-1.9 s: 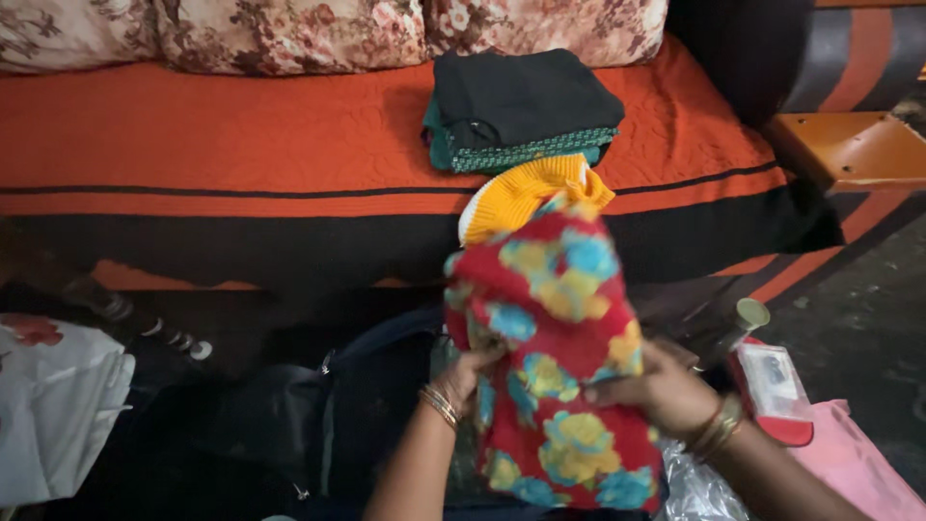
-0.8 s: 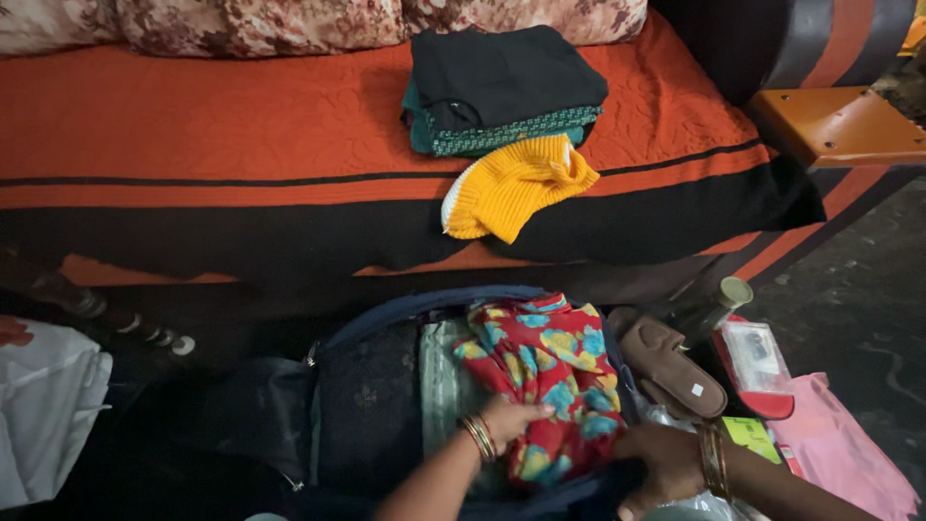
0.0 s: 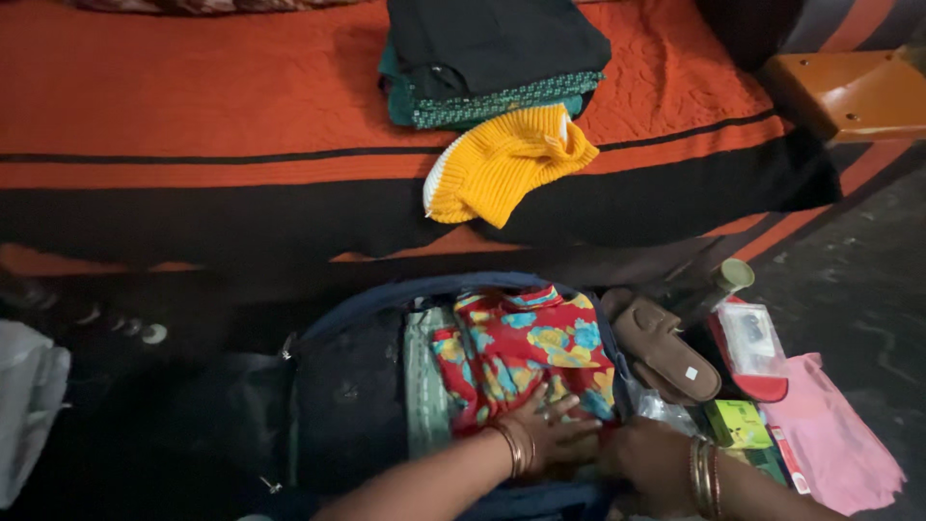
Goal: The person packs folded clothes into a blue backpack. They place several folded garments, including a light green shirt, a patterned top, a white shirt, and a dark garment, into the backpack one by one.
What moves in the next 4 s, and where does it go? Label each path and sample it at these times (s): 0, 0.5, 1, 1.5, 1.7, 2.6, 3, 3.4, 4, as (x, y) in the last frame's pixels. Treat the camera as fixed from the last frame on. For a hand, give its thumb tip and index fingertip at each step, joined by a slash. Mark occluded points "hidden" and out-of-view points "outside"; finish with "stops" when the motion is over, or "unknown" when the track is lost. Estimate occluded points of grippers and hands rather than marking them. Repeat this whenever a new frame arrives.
red floral garment: (528, 362) (514, 366) (513, 366) (515, 397) (514, 392) (528, 384) (511, 397) (518, 378) (512, 386)
left hand: (567, 470)/(592, 450) (576, 458)/(595, 436) (554, 478)/(591, 456) (548, 316)/(557, 299) (555, 304)/(563, 293) (524, 413)/(512, 348) (553, 475)/(560, 464) (562, 456)/(570, 447) (560, 471)/(575, 448)
right hand: (625, 508)/(621, 478) (516, 393)/(505, 343) (503, 369)/(498, 326) (508, 374)/(507, 335) (503, 372)/(509, 330) (544, 361)/(542, 321) (484, 349)/(479, 307) (518, 320)/(510, 297) (491, 343)/(490, 335)

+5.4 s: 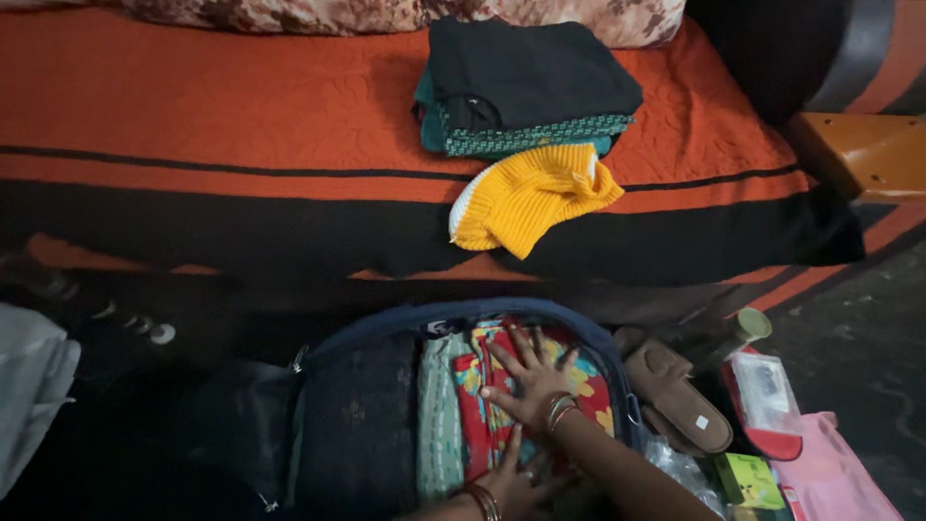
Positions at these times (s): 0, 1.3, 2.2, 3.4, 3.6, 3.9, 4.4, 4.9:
folded black garment: (531, 74) (531, 74) (536, 69) (371, 419) (378, 429) (367, 434) (365, 449) (366, 464)
left hand: (548, 517)/(573, 488) (562, 497)/(590, 466) (547, 502)/(565, 460) (332, 425)/(326, 405) (334, 465)/(335, 439) (336, 410)/(308, 411) (316, 334)/(318, 350) (366, 349)/(358, 368)
right hand: (484, 394)/(494, 341) (482, 354)/(490, 331) (522, 109)/(533, 94) (431, 378)/(437, 362) (433, 393)/(444, 366) (413, 413)/(421, 359) (336, 471)/(329, 387) (319, 487)/(328, 403)

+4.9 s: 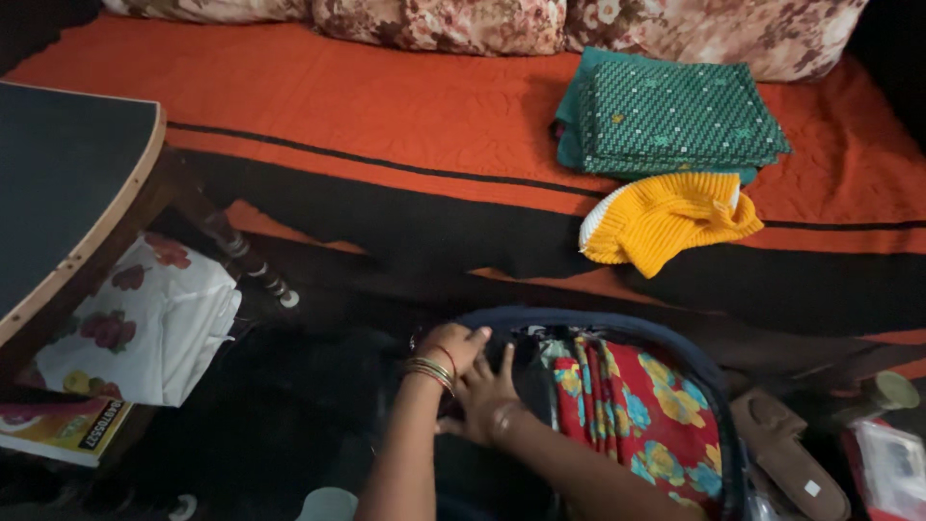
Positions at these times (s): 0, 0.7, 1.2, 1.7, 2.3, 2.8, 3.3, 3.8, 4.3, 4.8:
folded black garment: (477, 427) (498, 422) (501, 406) (501, 406) hidden hidden hidden hidden hidden hidden
green patterned folded cloth: (680, 113) (680, 113) (686, 96) (747, 16) (533, 403) (502, 416) (475, 411) (477, 411) (568, 413) (581, 412)
green patterned folded cloth: hidden hidden hidden (666, 73) hidden hidden hidden hidden (467, 392) (472, 392)
left hand: (482, 326)/(468, 343) (491, 354)/(471, 336) (494, 354)/(468, 328) (527, 303)/(557, 308) (482, 371)/(503, 356) (463, 415)/(452, 360) (436, 414)/(418, 354) (456, 371)/(433, 357) (451, 364)/(438, 346) (428, 367)/(421, 355)
right hand: (431, 439)/(440, 369) (526, 332)/(518, 330) (630, 152)/(640, 107) (753, 114)/(772, 84) (595, 382)/(588, 353) (527, 400)/(536, 367) (506, 401)/(539, 367) (500, 415)/(526, 393) (595, 426)/(613, 386) (624, 446)/(640, 404)

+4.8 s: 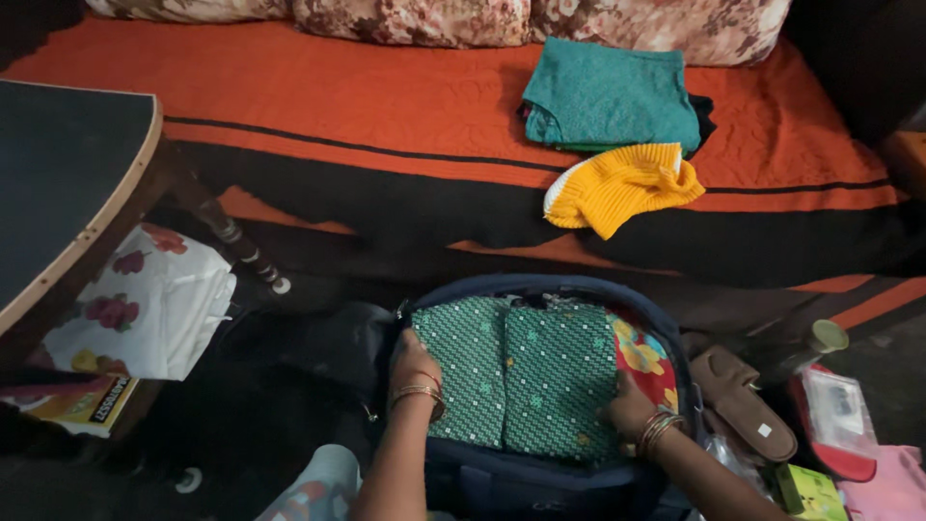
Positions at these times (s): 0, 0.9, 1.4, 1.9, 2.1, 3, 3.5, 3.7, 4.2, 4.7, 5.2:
green patterned folded cloth: (560, 379) (557, 372) (554, 377) (557, 378) (556, 380) (560, 383) (587, 350) stops
green patterned folded cloth: (460, 370) (451, 360) (453, 364) (453, 365) (453, 366) (453, 342) stops
folded teal garment: (609, 95) (609, 95) (609, 95) (609, 95) (609, 95) (609, 95) (609, 95) (609, 95) (632, 65) (554, 264) (524, 351)
plain bright green cloth: hidden hidden hidden hidden hidden hidden hidden hidden (599, 99) (544, 358) hidden
left hand: (417, 342)/(410, 333) (508, 375)/(491, 325) (491, 423)/(487, 348) (466, 460)/(487, 366) (469, 458)/(488, 364) (527, 461)/(545, 385) (541, 434)/(556, 392) (587, 381)/(567, 360) (612, 285)/(610, 289) (521, 250)/(576, 248) (496, 312)/(525, 315)
right hand: (602, 412)/(617, 373) (507, 394)/(505, 338) (513, 432)/(502, 369) (522, 473)/(494, 411) (537, 479)/(499, 406) (573, 404)/(587, 343) (578, 246)/(579, 239) (612, 147)/(612, 119) (644, 91)/(639, 74) (650, 258)/(627, 240) (577, 334)/(578, 326)

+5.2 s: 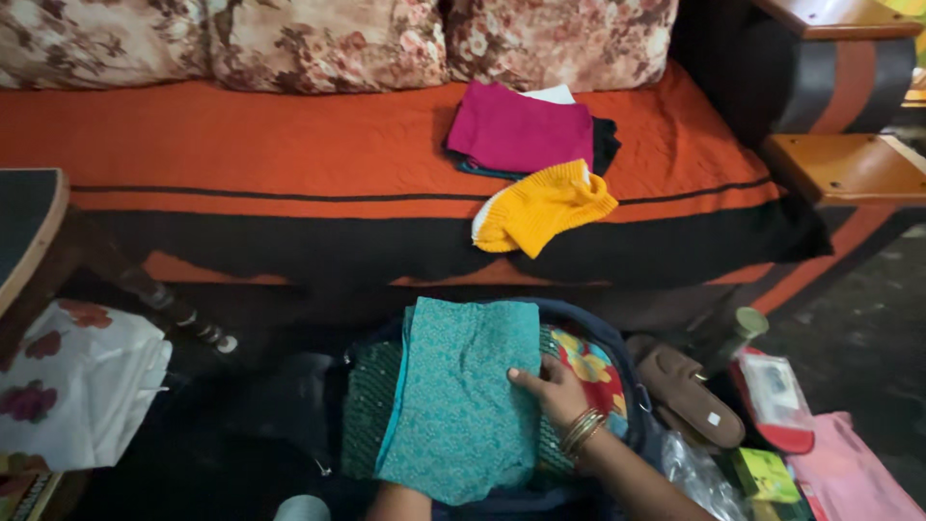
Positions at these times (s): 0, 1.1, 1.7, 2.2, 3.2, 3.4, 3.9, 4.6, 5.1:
folded teal garment: (463, 395) (559, 405) (602, 405) (624, 358) (609, 392) stops
left hand: (436, 356)/(467, 354) (553, 422)/(545, 313) (617, 431)/(591, 333) (610, 377)/(603, 324) (601, 381)/(598, 348) (621, 419)/(607, 368) (629, 439)/(612, 372) (632, 444)/(619, 373) (637, 433)/(616, 368)
right hand: (515, 369)/(518, 359) (599, 414)/(592, 402) (625, 399)/(609, 389) (634, 358)/(622, 328) (600, 497)/(606, 493) outside/(634, 487) (686, 481)/(648, 465) (655, 396)/(643, 388) (654, 394)/(652, 392)

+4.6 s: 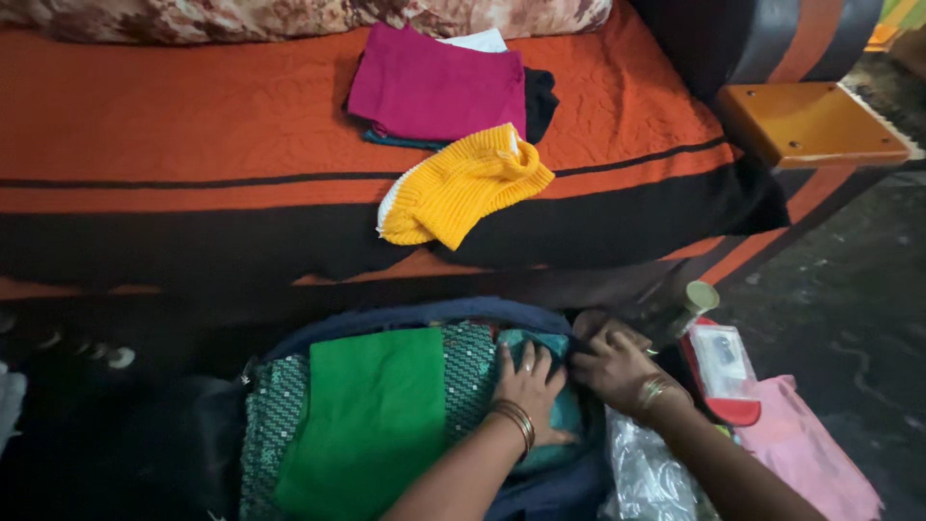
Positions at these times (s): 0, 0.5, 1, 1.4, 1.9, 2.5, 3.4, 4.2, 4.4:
folded teal garment: (540, 398) (542, 392) (547, 397) (540, 389) (513, 425) stops
plain bright green cloth: (369, 420) (369, 420) (369, 420) (369, 420) (369, 420) (374, 425) (496, 361) (464, 325) (464, 334)
left hand: (571, 441)/(560, 363) (577, 428)/(558, 356) (570, 450)/(565, 370) (548, 467)/(561, 390) (485, 418)/(483, 363) (408, 462)/(408, 359) (437, 339)/(432, 327) (423, 294)/(444, 283) (425, 294)/(445, 287)
right hand: (597, 385)/(585, 376) (595, 385)/(593, 382) (614, 477)/(596, 457) (609, 488)/(588, 465) (558, 444)/(538, 432) (416, 430)/(409, 412) (507, 354)/(502, 340) (459, 350)/(430, 327) (461, 356)/(427, 332)

